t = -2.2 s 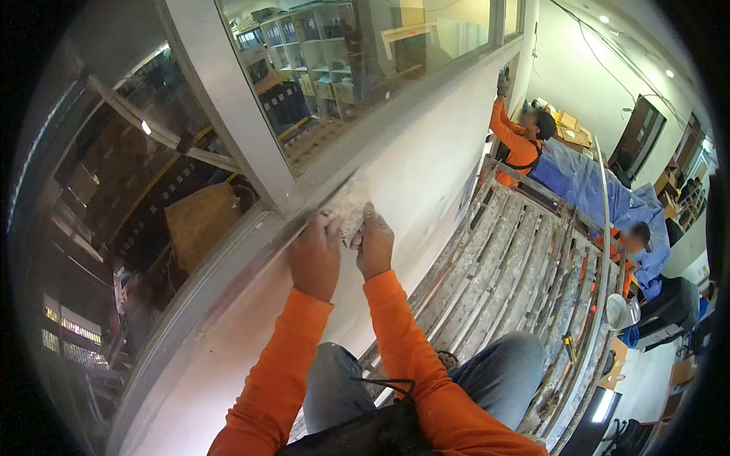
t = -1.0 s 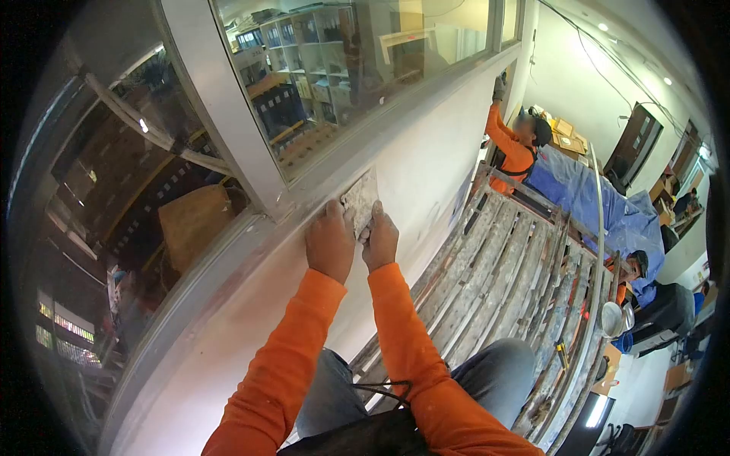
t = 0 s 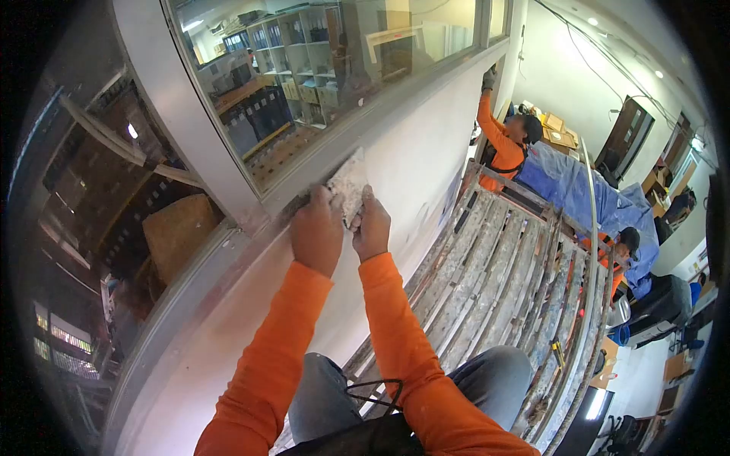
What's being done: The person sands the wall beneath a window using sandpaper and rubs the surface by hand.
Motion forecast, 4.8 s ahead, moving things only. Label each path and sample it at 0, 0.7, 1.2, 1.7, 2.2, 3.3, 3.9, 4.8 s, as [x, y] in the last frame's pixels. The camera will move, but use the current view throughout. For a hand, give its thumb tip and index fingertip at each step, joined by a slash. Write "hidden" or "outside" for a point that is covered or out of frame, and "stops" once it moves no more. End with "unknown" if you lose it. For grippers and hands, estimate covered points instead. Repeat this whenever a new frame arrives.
plaster-stained square sanding sheet: [348, 186] [359, 221] [420, 156] [326, 257] [258, 389] [358, 303] [280, 321] [185, 378]
left hand: [338, 201]/[325, 202] [368, 244]/[355, 246] [260, 359]/[256, 351] [171, 408]/[165, 402] [175, 405]/[179, 405] [280, 311]/[262, 274] [195, 404]/[161, 424] [208, 411]/[162, 422]
right hand: [369, 189]/[359, 200] [378, 252]/[389, 231] [413, 166]/[418, 161] [316, 274]/[325, 252] [251, 358]/[244, 343] [366, 305]/[359, 296] [292, 322]/[285, 318] [189, 381]/[182, 372]

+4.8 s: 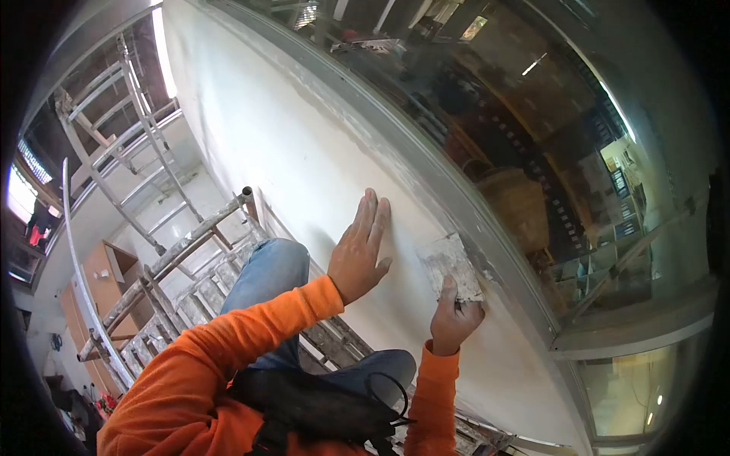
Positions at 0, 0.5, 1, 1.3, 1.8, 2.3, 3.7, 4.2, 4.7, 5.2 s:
plaster-stained square sanding sheet: [451, 269] [447, 263] [415, 218] [409, 215] [380, 182] [404, 217] [391, 198] [372, 187] [380, 192] [373, 180]
left hand: [388, 260]/[381, 199] [353, 196]/[321, 129] [352, 200]/[323, 131] [351, 201]/[320, 132] [344, 200]/[315, 133] [325, 195]/[311, 136] [329, 198]/[309, 135] [329, 200]/[311, 137] [330, 200]/[292, 143] unknown
right hand: [450, 277]/[457, 267] [445, 267]/[450, 260] [416, 232]/[420, 231] [407, 223]/[412, 218] [378, 189]/[387, 187] [404, 224]/[406, 225] [388, 210]/[397, 201] [377, 201]/[385, 190] [376, 197]/[386, 187] [369, 190]/[380, 179]

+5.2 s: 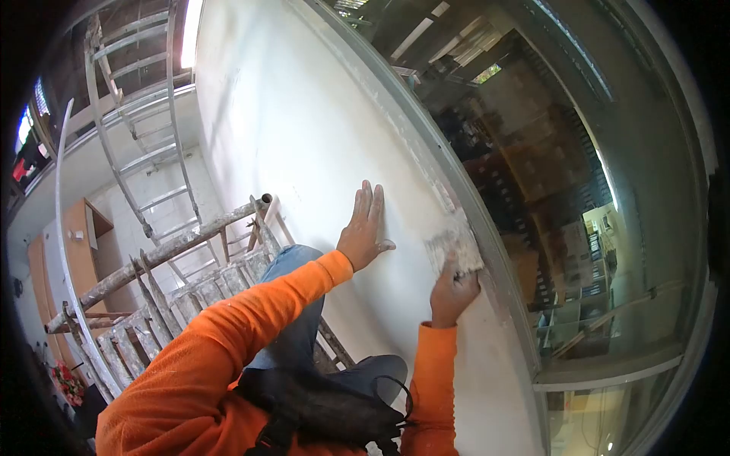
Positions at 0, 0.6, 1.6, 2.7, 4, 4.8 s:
plaster-stained square sanding sheet: [453, 245] [434, 230] [437, 222] [431, 212] [428, 226] [414, 213]
right hand: [451, 253]/[457, 245] [438, 239]/[443, 230] [441, 237]/[448, 226] [434, 227]/[440, 218] [431, 232]/[440, 224] [419, 217]/[426, 208]

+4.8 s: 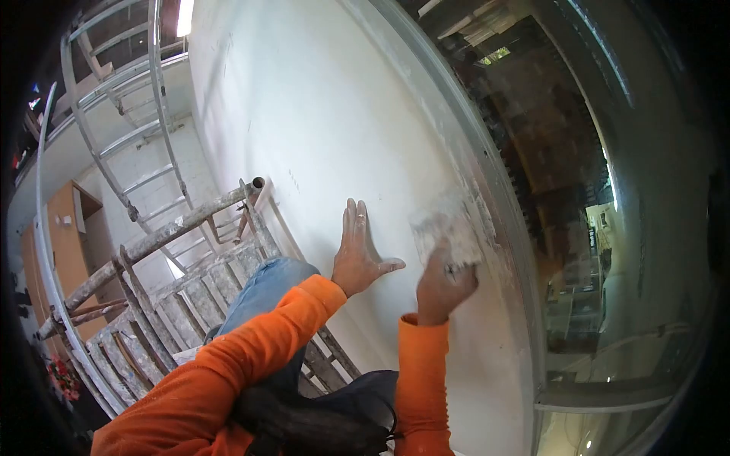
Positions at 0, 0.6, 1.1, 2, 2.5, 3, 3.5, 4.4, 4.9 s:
plaster-stained square sanding sheet: [445, 234] [468, 259] [476, 250] [471, 234] [472, 231] [467, 236] [458, 230] [459, 224] [461, 233]
right hand: [451, 240]/[459, 228] [464, 267]/[470, 255] [475, 259]/[480, 248] [473, 245]/[480, 233] [469, 244]/[475, 233] [466, 242]/[473, 232] [455, 238]/[461, 228] [458, 241]/[466, 228] [459, 237]/[470, 225]

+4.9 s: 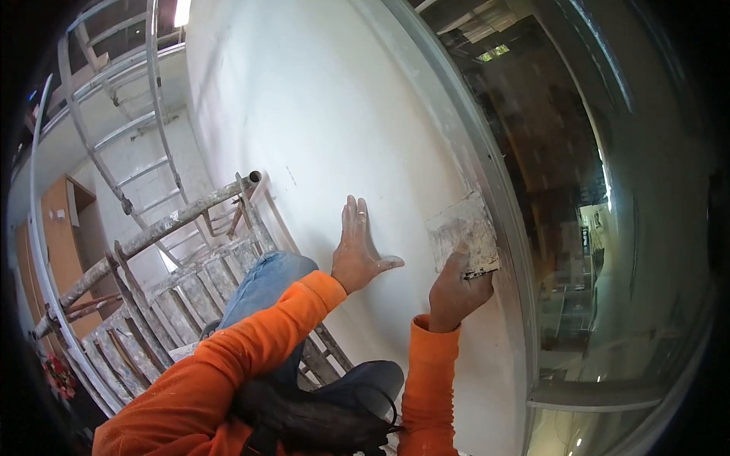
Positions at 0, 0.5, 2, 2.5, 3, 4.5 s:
plaster-stained square sanding sheet: [463, 236] [465, 237] [459, 209] [451, 189] [435, 156] [445, 164]
right hand: [461, 241]/[472, 229] [464, 244]/[472, 232] [456, 219]/[464, 207] [449, 198]/[459, 184] [433, 166]/[443, 154] [447, 174]/[456, 161]

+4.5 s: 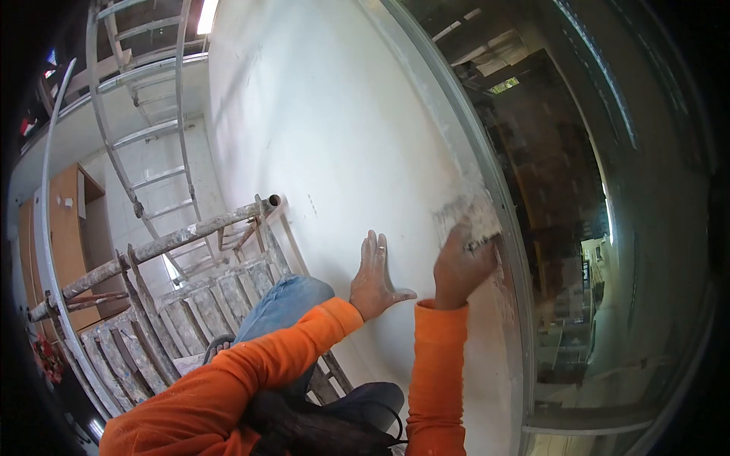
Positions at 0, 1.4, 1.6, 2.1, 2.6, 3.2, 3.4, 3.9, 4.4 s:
plaster-stained square sanding sheet: [465, 213] [458, 193] [453, 175] [439, 152] [430, 149] [450, 169] [445, 155] [431, 119] [421, 116]
right hand: [466, 222]/[475, 211] [453, 196]/[462, 182] [454, 185]/[464, 170] [440, 166]/[451, 154] [427, 152]/[437, 139] [447, 172]/[458, 159] [444, 160]/[453, 147] [435, 137]/[445, 124] [422, 124]/[435, 111]

